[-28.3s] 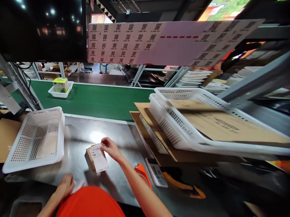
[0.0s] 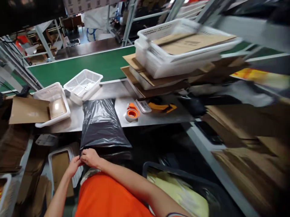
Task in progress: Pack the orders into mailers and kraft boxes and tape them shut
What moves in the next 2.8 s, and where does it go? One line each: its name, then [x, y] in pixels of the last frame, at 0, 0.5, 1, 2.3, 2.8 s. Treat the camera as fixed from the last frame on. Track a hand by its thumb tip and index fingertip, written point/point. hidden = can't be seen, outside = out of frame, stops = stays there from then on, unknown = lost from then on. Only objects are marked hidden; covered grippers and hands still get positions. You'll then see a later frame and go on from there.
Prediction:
black plastic mailer: [102, 128] [101, 131] [102, 132] [103, 117] [102, 114]
left hand: [85, 158]/[86, 160] [83, 157]/[84, 158] [71, 150]/[76, 138] [85, 138]/[90, 138] [80, 121]/[82, 128]

